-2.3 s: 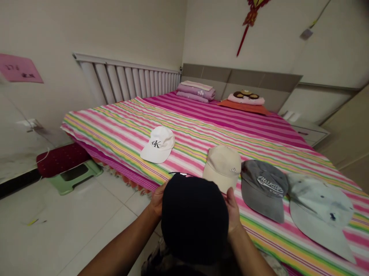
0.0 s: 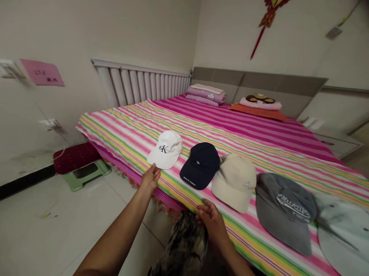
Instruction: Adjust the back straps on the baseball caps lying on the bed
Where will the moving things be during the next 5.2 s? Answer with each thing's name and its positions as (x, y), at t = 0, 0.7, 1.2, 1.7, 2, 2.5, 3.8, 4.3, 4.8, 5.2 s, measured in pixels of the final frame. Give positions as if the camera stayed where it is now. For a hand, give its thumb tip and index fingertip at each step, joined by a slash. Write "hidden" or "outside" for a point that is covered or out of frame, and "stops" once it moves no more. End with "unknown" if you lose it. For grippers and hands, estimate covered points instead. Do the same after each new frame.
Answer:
white CK baseball cap: (165, 150) (201, 198) outside outside outside outside outside outside outside outside
right hand: (199, 208)/(202, 200) (241, 209)/(217, 192) (262, 237)/(242, 218) (296, 262)/(267, 252) (269, 243)/(254, 243) (241, 230)/(240, 235) (241, 223)/(247, 252) (235, 222)/(234, 240) (234, 224)/(234, 238) (233, 224)/(236, 237)

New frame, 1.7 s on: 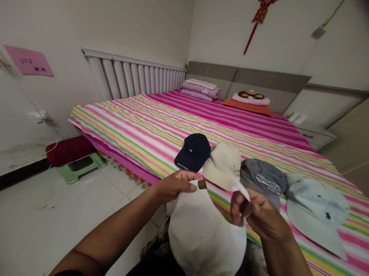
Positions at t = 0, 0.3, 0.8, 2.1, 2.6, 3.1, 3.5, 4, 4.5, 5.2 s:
left hand: (199, 189)/(201, 188) (208, 188)/(205, 191) (214, 194)/(214, 187) (203, 174)/(204, 173) (205, 179)/(206, 175) (207, 187)/(207, 180) (209, 188)/(206, 183) (206, 188)/(205, 181) (205, 174)/(210, 186) (203, 186)/(203, 187)
right hand: (253, 202)/(237, 203) (236, 192)/(228, 196) (218, 186)/(219, 193) (219, 184)/(222, 202) (215, 184)/(214, 197) (214, 184)/(214, 196) (213, 185)/(216, 195) (215, 186)/(218, 195) (215, 190)/(219, 197) (225, 183)/(216, 193)

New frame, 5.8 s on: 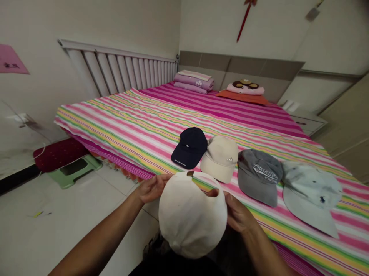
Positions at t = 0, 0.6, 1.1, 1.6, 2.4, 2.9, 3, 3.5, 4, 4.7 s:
navy baseball cap: (190, 147) (190, 147) (190, 147) (190, 147) (200, 145) (204, 145) stops
white CK baseball cap: (193, 215) (170, 176) (168, 135) (167, 137) (166, 139) (168, 139) (168, 139) (169, 138) (167, 137) (172, 138)
beige baseball cap: (220, 158) (220, 158) (220, 158) (221, 156) (228, 158) stops
left hand: (159, 178)/(176, 179) (151, 190)/(153, 181) (153, 141)/(154, 139) unknown
right hand: (227, 191)/(210, 193) (206, 193)/(197, 185) (209, 191)/(202, 189) (222, 176)/(224, 178) (230, 179)/(233, 181) (230, 182)/(235, 182) (229, 184)/(234, 183) (229, 186)/(233, 184) stops

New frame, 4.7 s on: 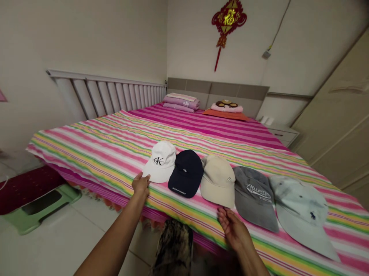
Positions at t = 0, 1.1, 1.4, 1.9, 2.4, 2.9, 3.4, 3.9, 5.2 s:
navy baseball cap: (186, 172) (186, 172) (186, 172) (186, 172) (186, 172) (186, 172) (186, 172) (186, 172) (201, 158)
white CK baseball cap: (160, 161) (161, 161) (161, 161) (161, 161) (161, 161) (171, 172) (209, 254) outside (157, 154)
left hand: (150, 175)/(143, 172) (192, 238)/(195, 225) (194, 233)/(202, 214) (189, 223)/(194, 199) (153, 179)/(153, 180) (166, 207)/(165, 198) (173, 226)/(183, 223) (213, 225)/(213, 227) (146, 121)/(152, 127)
right hand: (224, 211)/(226, 209) (217, 233)/(216, 232) (249, 258)/(254, 243) (261, 253)/(298, 232) (207, 252)/(199, 238) (202, 226)/(195, 218) (237, 214)/(234, 212) (234, 233)/(227, 233) (208, 171)/(213, 174)

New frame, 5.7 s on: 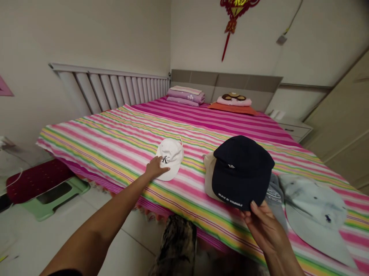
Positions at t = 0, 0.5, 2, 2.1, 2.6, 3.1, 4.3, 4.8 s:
navy baseball cap: (242, 172) (206, 198) outside outside (182, 231) (172, 160) stops
white CK baseball cap: (170, 158) (173, 164) (173, 164) (173, 164) (173, 164) hidden hidden hidden
beige baseball cap: (209, 173) (209, 173) (209, 173) (209, 173) (209, 173) (209, 173) (228, 257) outside
left hand: (170, 167)/(164, 157) (187, 168)/(192, 168) (237, 244)/(229, 237) (228, 233)/(220, 229) (169, 181)/(173, 176) (161, 130)/(160, 128) (218, 204)/(222, 203) (238, 244)/(232, 235)
right hand: (249, 201)/(252, 195) (220, 245)/(217, 237) (249, 240)/(246, 244) (260, 226)/(255, 232) (216, 211)/(210, 204) (203, 146)/(202, 151) (265, 243)/(256, 230) (259, 245)/(261, 269)

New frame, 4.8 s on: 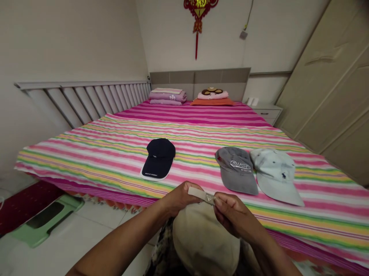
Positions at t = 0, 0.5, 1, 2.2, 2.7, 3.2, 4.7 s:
beige baseball cap: (205, 234) (196, 229) (157, 170) (156, 157) stops
gray baseball cap with white lettering: (237, 169) (237, 169) (237, 169) (231, 166) (207, 206) (218, 230) (213, 241)
left hand: (205, 203)/(202, 199) (191, 191)/(186, 196) (149, 139)/(151, 144) (186, 162)/(190, 167) (198, 180)/(204, 162) (200, 196)/(217, 179) (216, 208)/(211, 208)
right hand: (215, 197)/(220, 214) (216, 187)/(219, 203) (193, 138)/(192, 145) (238, 179)/(239, 178) (232, 222)/(230, 218) (224, 198)/(224, 205) (223, 210)/(216, 204)

